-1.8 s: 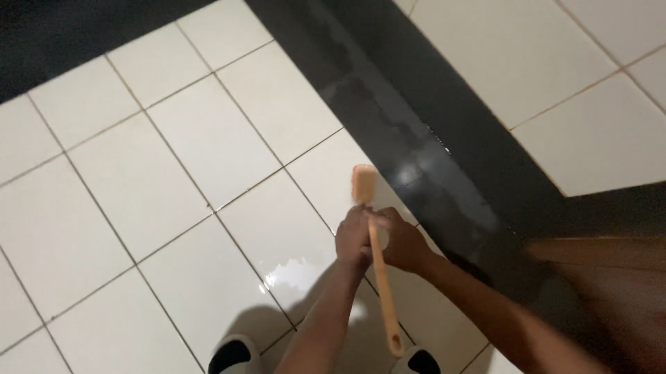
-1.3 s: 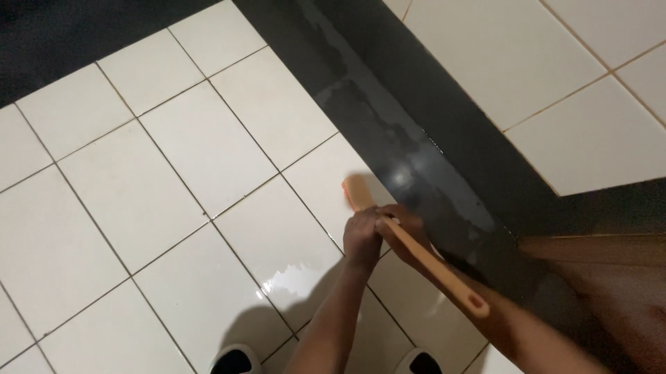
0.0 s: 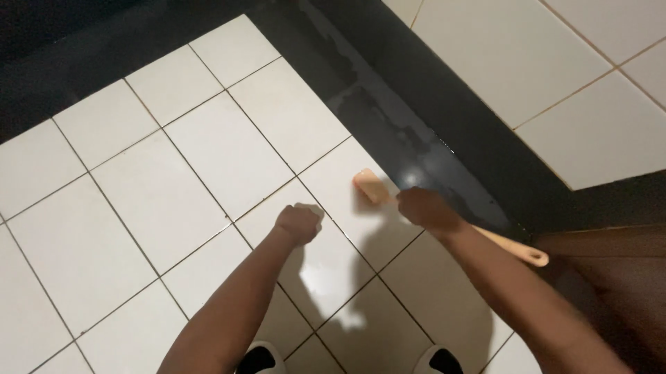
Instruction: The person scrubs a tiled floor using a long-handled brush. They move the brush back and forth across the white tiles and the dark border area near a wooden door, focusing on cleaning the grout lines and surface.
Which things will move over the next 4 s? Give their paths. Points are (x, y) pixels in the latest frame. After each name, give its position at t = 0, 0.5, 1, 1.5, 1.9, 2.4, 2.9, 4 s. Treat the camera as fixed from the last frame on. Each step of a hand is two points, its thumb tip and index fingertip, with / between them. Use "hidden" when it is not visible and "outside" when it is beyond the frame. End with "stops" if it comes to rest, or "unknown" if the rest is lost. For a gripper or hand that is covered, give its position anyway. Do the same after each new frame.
long-handled orange scrub brush: (373, 188) (365, 188) (373, 181) (375, 179) (336, 199) (325, 205) (321, 202) (369, 165)
small white soap bar: (309, 211) (314, 209) (319, 210) (321, 208) (314, 206) hidden hidden (322, 219)
right hand: (401, 205)/(410, 218) (391, 202)/(396, 210) (399, 198)/(404, 206) (390, 194)/(401, 196) (376, 211)/(381, 220) (360, 214)/(364, 224) (354, 214)/(360, 226) (390, 172)/(392, 177)

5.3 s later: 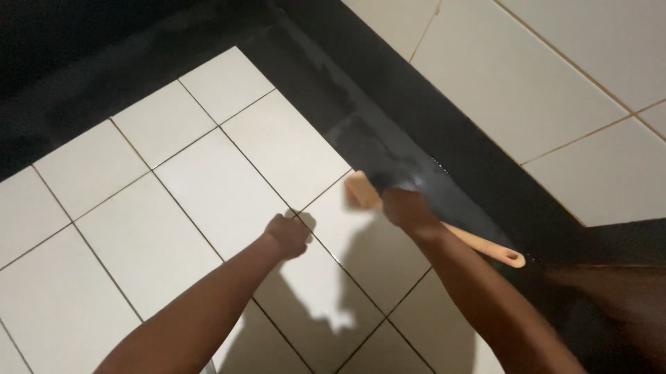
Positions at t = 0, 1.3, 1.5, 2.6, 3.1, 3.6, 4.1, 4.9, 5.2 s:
long-handled orange scrub brush: (363, 191) (304, 204) (300, 199) (274, 185) (291, 171) (291, 162) (304, 156) (280, 165) (288, 159)
small white soap bar: (301, 221) (284, 189) (276, 186) (214, 167) (220, 171) (223, 173) (230, 172) (230, 170) (232, 166)
left hand: (300, 241)/(290, 243) (287, 208)/(285, 210) (273, 210)/(268, 213) (219, 182)/(215, 190) (224, 185)/(222, 193) (229, 189)/(225, 195) (235, 189)/(233, 193) (239, 188)/(235, 191) (243, 183)/(236, 187)
right hand: (391, 205)/(388, 210) (346, 225)/(348, 236) (342, 217)/(342, 228) (307, 197)/(307, 199) (322, 178)/(320, 183) (321, 181)/(323, 184) (326, 165)/(329, 166) (304, 171)/(309, 176) (312, 166)/(317, 176)

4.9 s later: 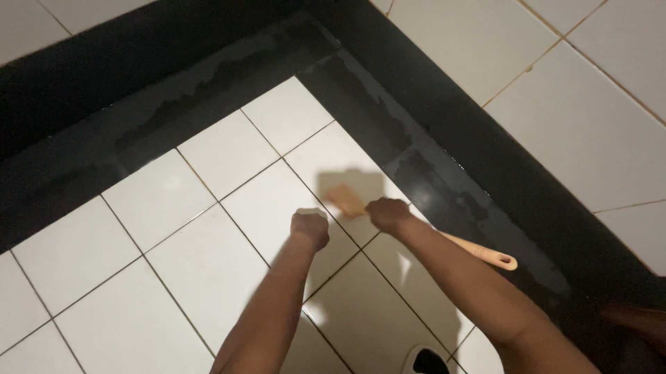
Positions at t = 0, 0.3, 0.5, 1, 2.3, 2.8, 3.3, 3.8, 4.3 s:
long-handled orange scrub brush: (348, 203) (356, 197) (358, 188) (346, 196) (372, 173) (302, 205) (309, 206) (337, 207) (369, 159)
small white soap bar: (311, 213) (315, 210) (310, 208) (307, 206) (300, 214) (271, 228) (266, 205) (293, 197) (273, 201)
left hand: (322, 231)/(315, 233) (326, 228)/(318, 230) (323, 227)/(314, 231) (316, 222)/(311, 229) (310, 234)/(303, 236) (281, 245)/(276, 251) (291, 209)/(288, 206) (316, 201)/(313, 205) (282, 218)/(281, 222)
right hand: (373, 210)/(375, 214) (381, 205)/(383, 215) (382, 199)/(384, 206) (376, 205)/(378, 214) (395, 183)/(399, 180) (327, 214)/(333, 223) (338, 215)/(339, 217) (352, 216)/(357, 221) (391, 173)/(392, 172)

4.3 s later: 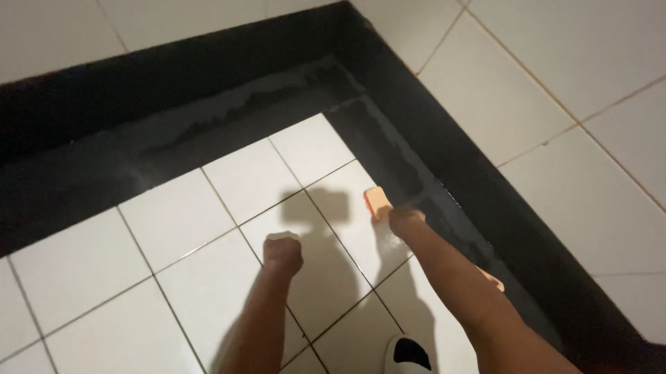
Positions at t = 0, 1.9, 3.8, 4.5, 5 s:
long-handled orange scrub brush: (378, 205) (356, 175) (302, 196) (299, 186) (340, 160)
small white soap bar: (282, 238) (298, 233) (285, 240) (297, 205) (289, 188)
left hand: (290, 257)/(288, 260) (306, 251)/(302, 257) (286, 251)/(281, 258) (313, 222)/(306, 231) (297, 203)/(292, 210)
right hand: (398, 221)/(399, 219) (353, 181)/(357, 184) (334, 210)/(329, 210) (326, 201)/(321, 200) (362, 173)/(358, 174)

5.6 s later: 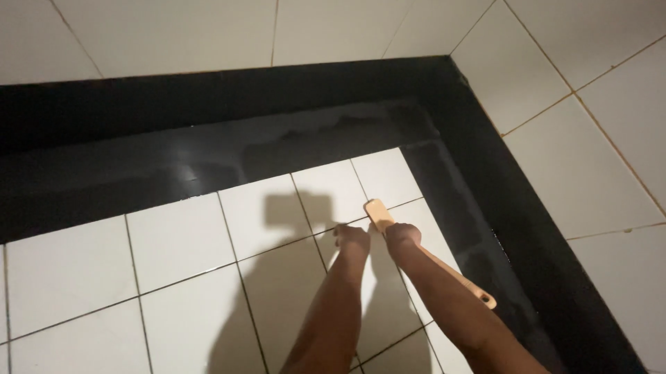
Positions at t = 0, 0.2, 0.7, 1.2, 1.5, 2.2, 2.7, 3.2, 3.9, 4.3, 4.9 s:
long-handled orange scrub brush: (379, 215) (358, 218) (378, 217) (398, 187) (390, 183) (346, 204) (383, 187) (356, 175) (352, 171) (386, 167) (396, 168)
small white soap bar: (340, 229) (335, 228) (322, 226) (305, 216) (311, 211) (321, 213) (317, 214) (318, 211) (316, 215) (320, 210) (314, 205)
left hand: (350, 249)/(350, 246) (357, 242)/(358, 240) (335, 242)/(334, 242) (318, 236)/(313, 239) (319, 232)/(313, 235) (326, 232)/(319, 234) (325, 235)/(319, 237) (325, 232)/(318, 233) (325, 230)/(318, 234) (328, 229)/(324, 226) (327, 222)/(322, 213)
right hand: (404, 246)/(404, 246) (389, 250)/(391, 252) (406, 229)/(410, 232) (415, 213)/(418, 210) (409, 206)/(409, 201) (371, 221)/(374, 223) (405, 197)/(408, 202) (379, 195)/(379, 199) (375, 183)/(377, 188) (398, 182)/(400, 185) (411, 180)/(413, 185)

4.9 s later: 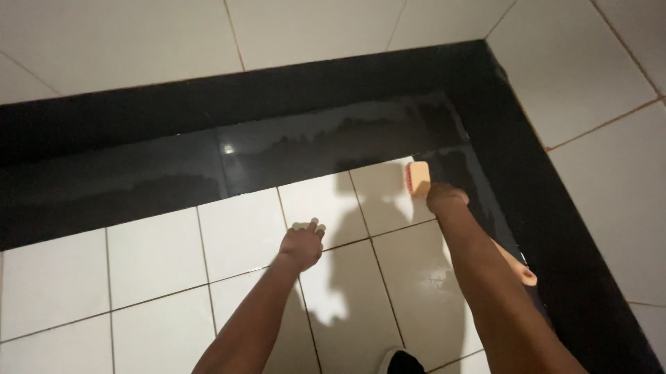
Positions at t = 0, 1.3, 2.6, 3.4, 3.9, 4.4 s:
long-handled orange scrub brush: (418, 180) (345, 188) (303, 240) (359, 220) (331, 244) (308, 266)
small white soap bar: (307, 228) (245, 231) (249, 229) (253, 230) (252, 229) (257, 226)
left hand: (318, 249)/(317, 236) (248, 245)/(241, 243) (256, 242)/(248, 245) (261, 244)/(252, 243) (259, 242)/(251, 239) (264, 241)/(255, 238)
right hand: (435, 196)/(438, 200) (370, 200)/(373, 205) (339, 254)/(339, 252) (388, 242)/(391, 247) (371, 260)/(372, 264) (359, 280)/(350, 279)

